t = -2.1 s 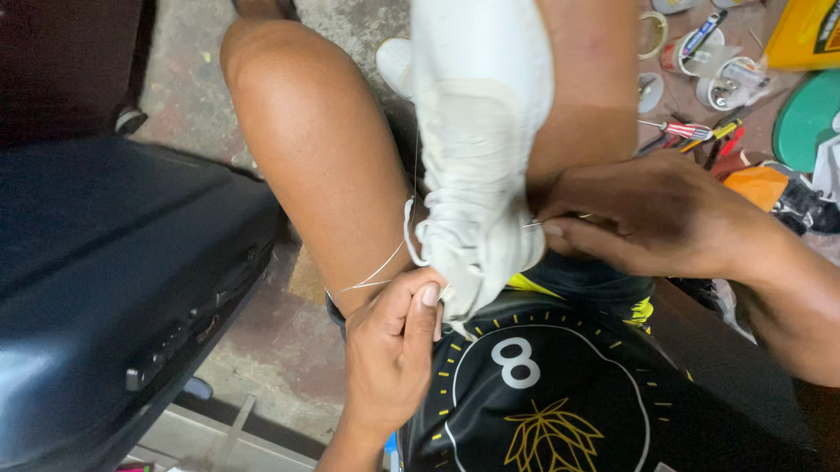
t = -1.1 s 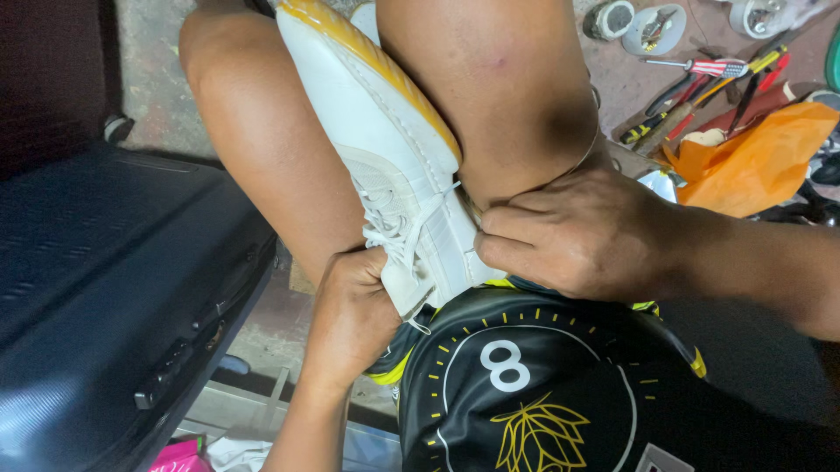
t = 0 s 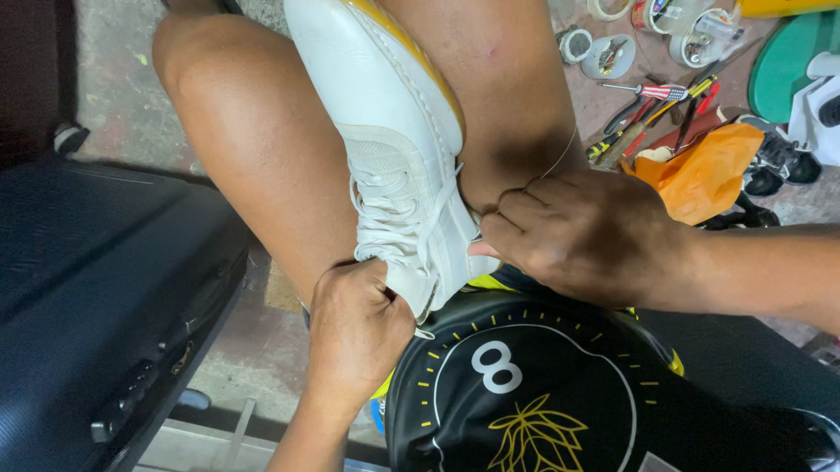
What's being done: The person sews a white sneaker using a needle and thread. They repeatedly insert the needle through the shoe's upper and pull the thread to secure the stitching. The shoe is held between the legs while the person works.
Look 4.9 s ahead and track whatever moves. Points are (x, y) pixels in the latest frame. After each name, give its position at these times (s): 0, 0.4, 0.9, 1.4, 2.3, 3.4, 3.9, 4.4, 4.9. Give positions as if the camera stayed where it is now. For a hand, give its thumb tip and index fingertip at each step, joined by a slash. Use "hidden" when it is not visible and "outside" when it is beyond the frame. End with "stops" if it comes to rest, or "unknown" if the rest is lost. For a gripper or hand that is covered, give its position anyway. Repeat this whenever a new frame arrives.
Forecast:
white sneaker with gum sole: (398, 160) (391, 164) (391, 150) (395, 141) (389, 143) (403, 153) (396, 154) stops
stitching awl with wooden handle: (483, 237) (516, 232) (517, 251) hidden hidden (504, 250) (497, 238) (499, 248) (502, 235)
white sewing thread: (558, 160) (509, 205) (516, 202) (578, 147) (521, 188) (494, 168) (511, 164) (547, 157) (519, 158)
left hand: (406, 279)/(399, 294) (403, 292)/(398, 293) (489, 301)/(468, 286) (451, 295)/(442, 260) (524, 303)/(449, 196) (309, 337)/(290, 392) (373, 312)/(344, 285) (337, 317)/(332, 350) (377, 299)/(350, 301)
right hand: (487, 254)/(523, 234) (519, 254)/(551, 218) (526, 264)/(552, 235) (521, 250)/(512, 222) (703, 59)/(704, 64) (451, 293)/(462, 211) (504, 297)/(484, 175) (500, 261)/(512, 241) (464, 254)/(478, 265)

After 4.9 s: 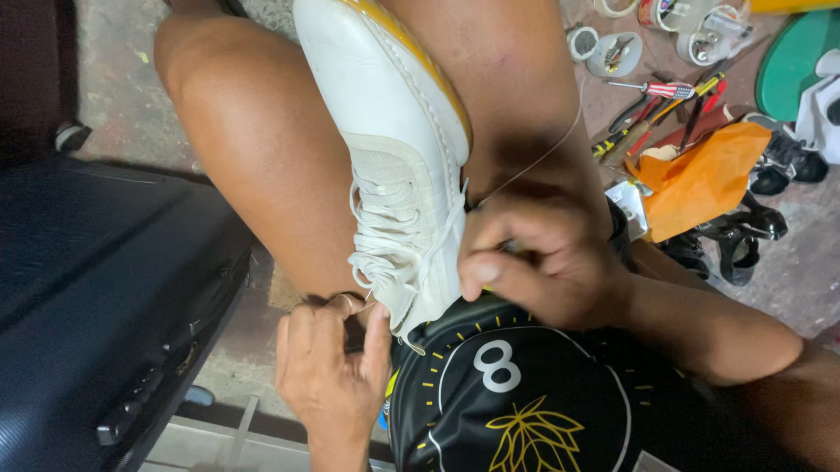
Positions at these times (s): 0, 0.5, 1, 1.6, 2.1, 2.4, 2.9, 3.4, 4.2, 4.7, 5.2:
white sneaker with gum sole: (400, 164) (412, 173) (413, 175) (398, 175) (400, 176) (394, 175) (390, 171) (391, 169) (418, 157) (422, 167) (524, 146)
stitching awl with wooden handle: (509, 249) hidden hidden hidden (509, 253) (499, 251) (496, 249) (494, 247) hidden hidden (613, 211)
white sewing thread: (525, 170) (525, 190) (543, 167) (539, 217) (552, 170) stops
left hand: (382, 308)/(355, 310) (381, 312)/(351, 356) (335, 301)/(331, 304) (447, 334)/(399, 307) (467, 273)/(442, 261) (470, 267)/(458, 252) (463, 272)/(453, 258) (462, 272)/(448, 255) (458, 266)/(449, 247) (420, 324)/(408, 305) (449, 366)/(413, 286)
right hand: (471, 267)/(485, 278) (420, 272)/(446, 275) (500, 226)/(507, 245) (598, 198)/(569, 182) (542, 277)/(512, 240) (535, 283)/(499, 240) (533, 278)/(501, 241) (525, 274)/(499, 245) (505, 266)/(510, 258) (524, 262)/(508, 246) (591, 226)/(588, 220)

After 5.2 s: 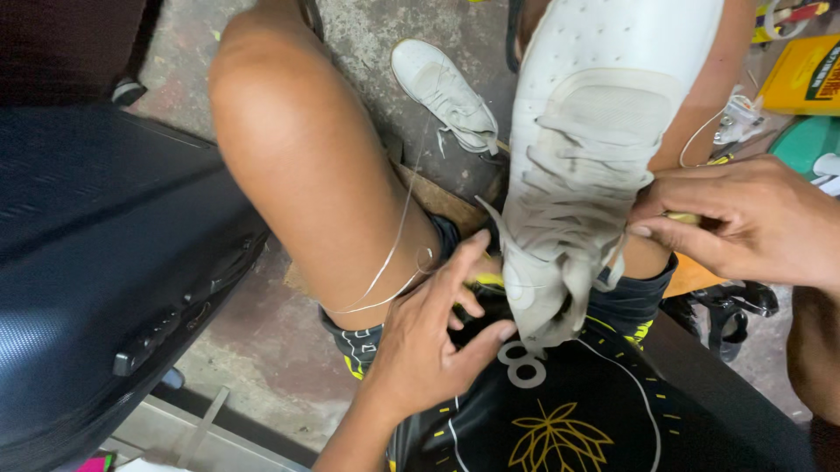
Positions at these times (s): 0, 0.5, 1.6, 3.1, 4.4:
white sneaker with gum sole: (591, 144) (564, 140) (488, 158) (498, 149) (491, 150)
stitching awl with wooden handle: (672, 218) (632, 224) hidden (583, 222) (613, 218)
white sewing thread: (387, 262) (421, 255) (607, 176) (622, 158) (574, 221)
left hand: (498, 337)/(474, 253) (441, 292)/(465, 303) (509, 253)/(513, 248) (502, 253)/(496, 252) (468, 270)/(468, 249)
right hand: (649, 228)/(643, 225) (643, 237)/(618, 222) (618, 257)/(588, 229) (625, 256)/(617, 243) (616, 244)/(628, 208)

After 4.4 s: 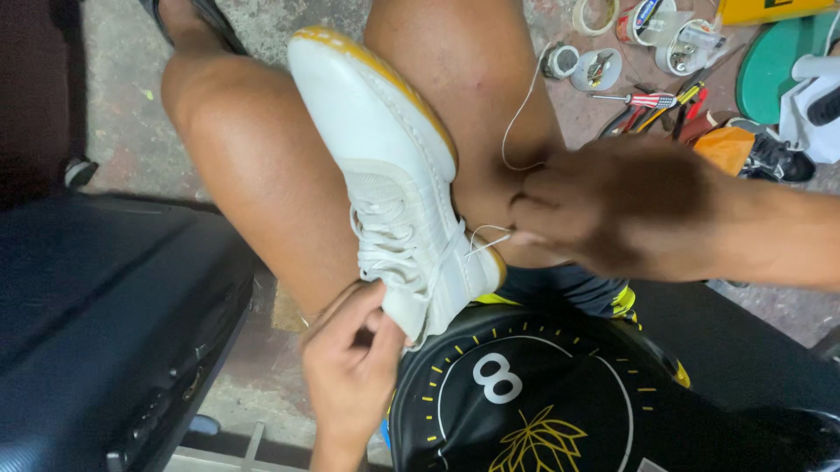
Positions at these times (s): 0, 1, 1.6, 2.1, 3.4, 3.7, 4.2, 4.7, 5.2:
white sneaker with gum sole: (394, 184) (411, 171) (416, 198) (406, 175) (415, 172) (412, 198) (407, 184) (409, 196) (402, 209)
stitching awl with wooden handle: (517, 232) hidden hidden hidden hidden (580, 261) (509, 257) (527, 262) (514, 265)
white sewing thread: (490, 236) (523, 163) (521, 180) (544, 198) (512, 139) (494, 153) (316, 346) (494, 150) (496, 148)
left hand: (397, 307)/(393, 285) (493, 257)/(484, 247) (453, 305)/(449, 280) (533, 309)/(491, 218) (507, 309)/(453, 236) (387, 345)/(355, 300) (204, 405)/(231, 450) (399, 330)/(374, 325) (381, 319)/(361, 370)
right hand: (524, 258)/(531, 219) (545, 266)/(549, 241) (531, 278)/(519, 256) (536, 304)/(533, 288) (557, 275)/(521, 234) (558, 303)/(534, 228) (456, 304)/(463, 218) (508, 321)/(480, 197) (490, 319)/(476, 208)

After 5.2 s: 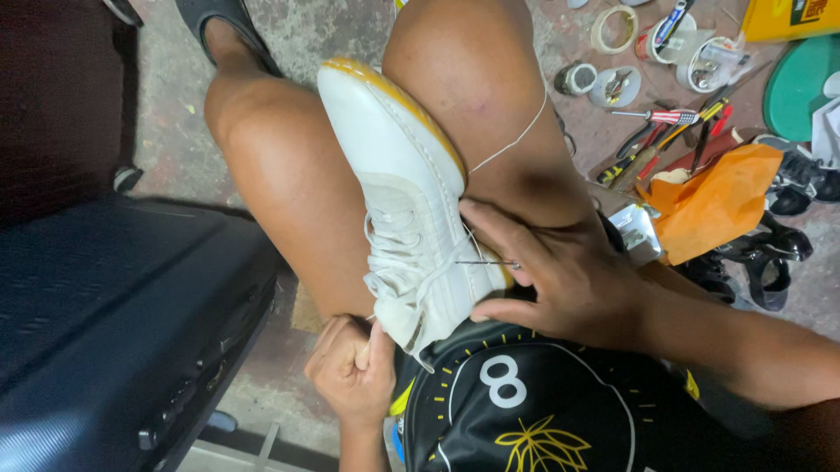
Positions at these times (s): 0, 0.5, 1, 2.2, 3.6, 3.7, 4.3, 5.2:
white sneaker with gum sole: (407, 207) (408, 192) (405, 194) (408, 215) (446, 237) (444, 221) (416, 192) (401, 185)
stitching awl with wooden handle: (509, 264) (489, 258) (477, 271) hidden hidden hidden (565, 242) (483, 237)
white sewing thread: (499, 153) (500, 141) (500, 146) (501, 191) (557, 226) (547, 222) (498, 238) (555, 181)
left hand: (385, 310)/(364, 357) (376, 310)/(364, 357) (375, 337)/(368, 317) (375, 317)/(363, 338) (453, 335)/(435, 325) (448, 315)/(436, 306) (462, 259)/(451, 255) (436, 249)/(428, 229)
right hand: (486, 314)/(475, 208) (501, 263)/(496, 246) (502, 269)/(477, 249) (478, 303)/(496, 297) (701, 122)/(686, 97) (642, 183)/(619, 167) (533, 262)/(517, 216) (519, 257)/(485, 230)

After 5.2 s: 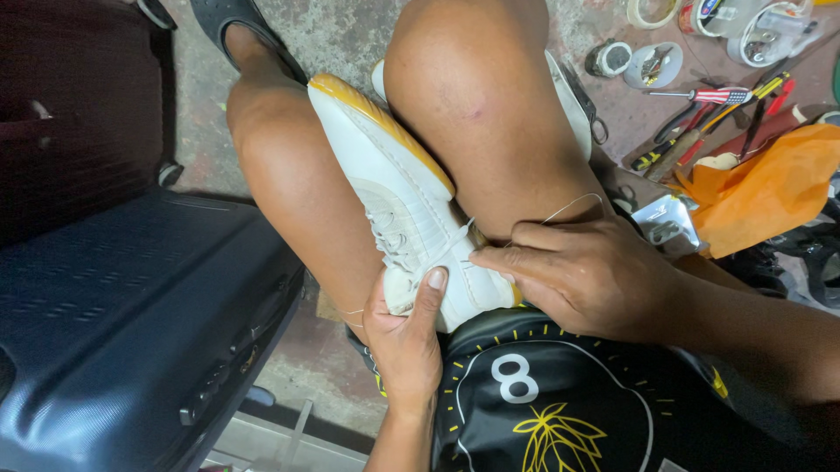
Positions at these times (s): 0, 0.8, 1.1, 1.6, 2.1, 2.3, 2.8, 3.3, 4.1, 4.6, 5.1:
white sneaker with gum sole: (404, 207) (403, 200) (403, 198) (402, 195) (404, 185) (405, 187) (461, 193) (442, 189) (470, 191) (441, 206) (458, 192)
stitching awl with wooden handle: (483, 262) (476, 260) (475, 259) (475, 243) (514, 249) (530, 251) (569, 256) (558, 240) (574, 234) (549, 238) (547, 239)
white sewing thread: (567, 206) (567, 206) (567, 206) (567, 206) (567, 206) (567, 206) (371, 283) (323, 333) (374, 276) (361, 264) (375, 301)
left hand: (438, 272)/(433, 250) (437, 275)/(446, 262) (438, 274)/(446, 262) (439, 279)/(446, 262) (436, 270)/(441, 254) (434, 267)/(441, 256) (399, 325)/(374, 304) (422, 285)/(378, 238) (404, 356)/(357, 321) (360, 333)/(334, 296) (387, 415)/(366, 413)
right hand: (521, 282)/(485, 256) (519, 282)/(479, 257) (520, 283)/(479, 254) (523, 284)/(473, 252) (485, 288)/(451, 247) (473, 280)/(460, 259) (532, 260)/(530, 245) (535, 256)/(539, 239) (560, 255)/(541, 236) (547, 259)/(532, 242) (544, 256)/(525, 238)

